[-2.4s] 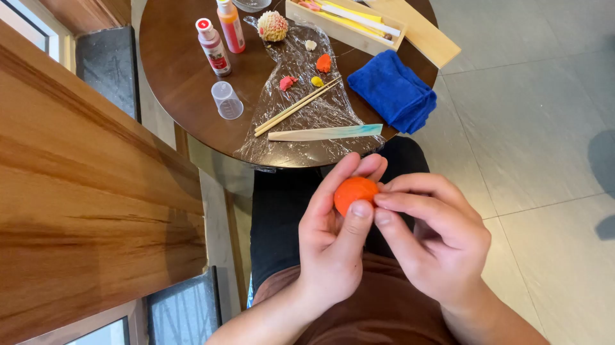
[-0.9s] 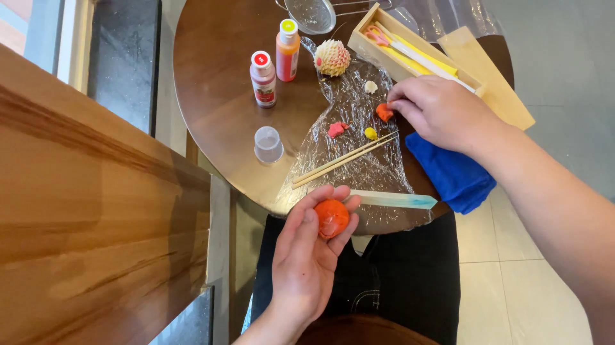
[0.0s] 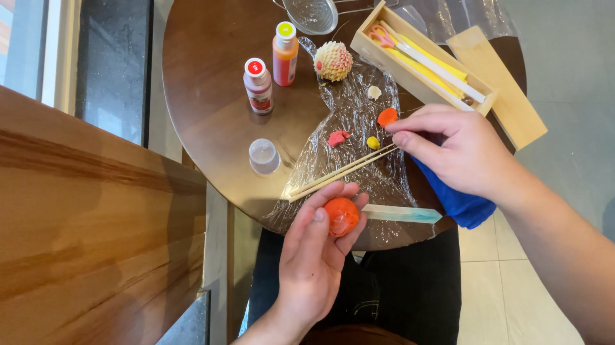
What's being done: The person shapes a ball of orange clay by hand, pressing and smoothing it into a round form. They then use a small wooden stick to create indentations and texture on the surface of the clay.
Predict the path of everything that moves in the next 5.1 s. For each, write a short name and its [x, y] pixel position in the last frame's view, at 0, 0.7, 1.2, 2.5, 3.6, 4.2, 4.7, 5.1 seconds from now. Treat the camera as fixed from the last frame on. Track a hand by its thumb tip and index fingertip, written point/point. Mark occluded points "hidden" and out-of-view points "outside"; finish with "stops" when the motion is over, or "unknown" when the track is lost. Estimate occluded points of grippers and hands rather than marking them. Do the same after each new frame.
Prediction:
orange clay ball: [340, 217] [335, 208] [335, 207] [337, 207] [353, 194] [359, 196] [366, 199] [370, 201]
small orange clay lump: [387, 117] [382, 118] [381, 112] [376, 102] stops
tiny pinch of orange clay: hidden hidden hidden [402, 158] [392, 204] [359, 243] [373, 221] [378, 219]
left hand: [322, 213]/[342, 189] [317, 205]/[335, 180] [318, 205]/[335, 180] [320, 205]/[337, 180] [348, 206]/[342, 165] [332, 206]/[351, 170] [346, 213]/[354, 172] [361, 217]/[360, 173]
right hand: [396, 138]/[384, 125] [381, 126]/[379, 116] [393, 111]/[386, 107] [401, 139]/[403, 174] [402, 204]/[383, 192] [363, 247]/[360, 232] [378, 232]/[386, 216] [383, 221]/[387, 209]

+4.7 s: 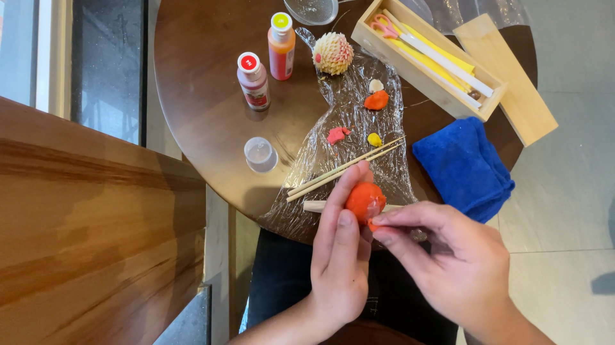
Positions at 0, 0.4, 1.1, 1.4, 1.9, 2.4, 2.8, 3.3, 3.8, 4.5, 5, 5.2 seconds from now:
orange clay ball: [366, 202] [370, 205] [377, 210] [374, 213] [371, 210] [368, 212] [373, 212] [369, 211] [364, 209] [361, 203] [373, 206] [374, 216]
left hand: [345, 218]/[354, 174] [361, 223]/[360, 175] [378, 229]/[370, 179] [380, 230]/[370, 180] [379, 224]/[374, 179] [378, 226]/[372, 184] [383, 231]/[374, 179] [376, 224]/[373, 182] [369, 214]/[372, 188] [354, 199]/[360, 177] [359, 206]/[370, 175] [349, 209]/[378, 183]
right hand: [379, 236]/[387, 220] [384, 226]/[388, 213] [392, 218]/[411, 190] [401, 212]/[402, 201] [395, 216]/[393, 201] [398, 213]/[388, 204] [397, 211]/[402, 208] [392, 216]/[385, 206] [386, 226]/[392, 208] [373, 232]/[385, 210] [376, 235]/[376, 217] [393, 238]/[399, 218]

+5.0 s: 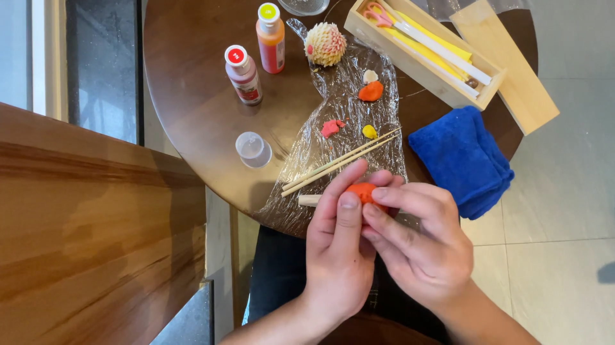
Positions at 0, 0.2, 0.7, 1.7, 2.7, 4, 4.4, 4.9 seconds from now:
orange clay ball: [364, 199] [365, 210] [366, 204] [368, 214] [369, 212] [375, 223] [376, 223] [370, 226]
left hand: [350, 200]/[361, 168] [339, 204]/[368, 177] [339, 200]/[356, 170] [367, 224]/[372, 190] [363, 218]/[369, 177] [378, 236]/[387, 192] [381, 234]/[397, 198] [368, 231]/[387, 209]
right hand: [368, 229]/[367, 211] [385, 232]/[390, 212] [364, 232]/[371, 215] [379, 241]/[390, 230] [381, 230]/[380, 218] [390, 232]/[404, 214] [397, 240]/[394, 226] [392, 233]/[399, 220]

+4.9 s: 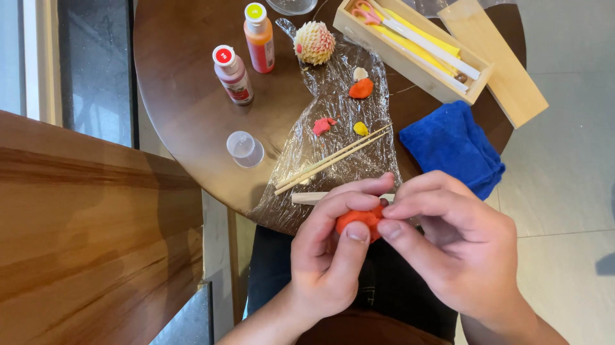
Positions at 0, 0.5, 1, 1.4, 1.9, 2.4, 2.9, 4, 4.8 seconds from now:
orange clay ball: [360, 221] [339, 203] [339, 203] [340, 206] [349, 213] [347, 213] [333, 211] [336, 218] [345, 215]
left hand: [358, 226]/[376, 204] [337, 202]/[344, 182] [323, 203]/[337, 183] [329, 217]/[331, 176] [340, 227]/[346, 182] [338, 229]/[332, 188] [321, 227]/[319, 184] [331, 239]/[326, 204] [335, 228]/[336, 186]
right hand: [383, 229]/[389, 216] [357, 223]/[360, 202] [356, 229]/[347, 209] [353, 232]/[355, 219] [366, 233]/[372, 226] [368, 239]/[376, 224] [368, 240]/[359, 228] [357, 240]/[363, 230] [368, 236]/[364, 223]

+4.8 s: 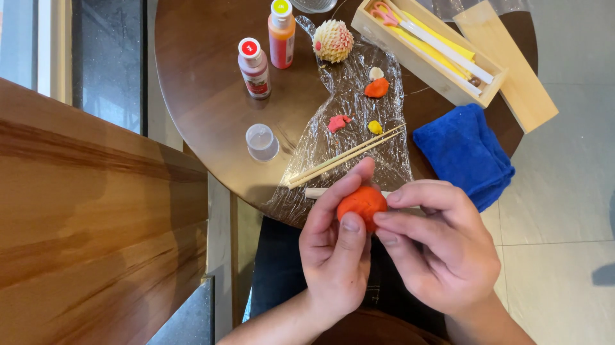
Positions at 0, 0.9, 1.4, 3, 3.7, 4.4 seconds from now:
orange clay ball: [362, 209] [366, 206] [380, 221] [367, 177] [416, 156] [393, 175]
left hand: [354, 220]/[354, 180] [369, 219]/[375, 182] [363, 203]/[399, 162] [298, 133]/[352, 109] [361, 159]/[359, 110] [368, 176]/[376, 138]
right hand: [383, 231]/[381, 217] [387, 223]/[385, 212] [367, 250]/[378, 190] [344, 199]/[335, 139] [435, 157]/[416, 122] [414, 201]/[411, 158]

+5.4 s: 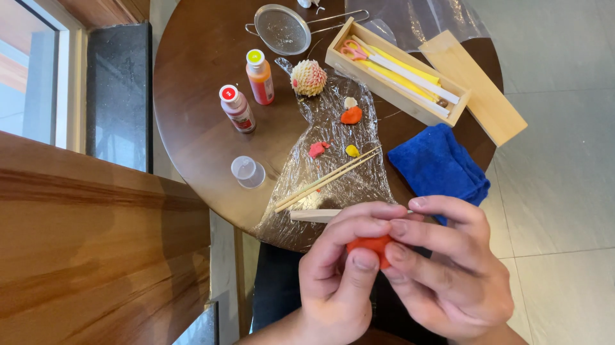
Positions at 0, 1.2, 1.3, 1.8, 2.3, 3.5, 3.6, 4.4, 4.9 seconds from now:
orange clay ball: [371, 249] [360, 211] [363, 211] [363, 208] [367, 222] [347, 209] [350, 211] [357, 218] [354, 212]
left hand: [363, 255]/[384, 227] [342, 209]/[356, 185] [344, 212]/[355, 183] [341, 204]/[353, 180] [351, 223]/[355, 185] [335, 210]/[338, 176] [337, 210]/[339, 176] [349, 240]/[341, 188] [347, 219]/[355, 194]
right hand: [385, 262]/[390, 248] [376, 229]/[370, 217] [377, 227]/[369, 216] [363, 234]/[373, 213] [376, 255]/[386, 225] [368, 239]/[372, 218] [359, 241]/[365, 220] [375, 238]/[384, 223] [374, 231]/[379, 222]

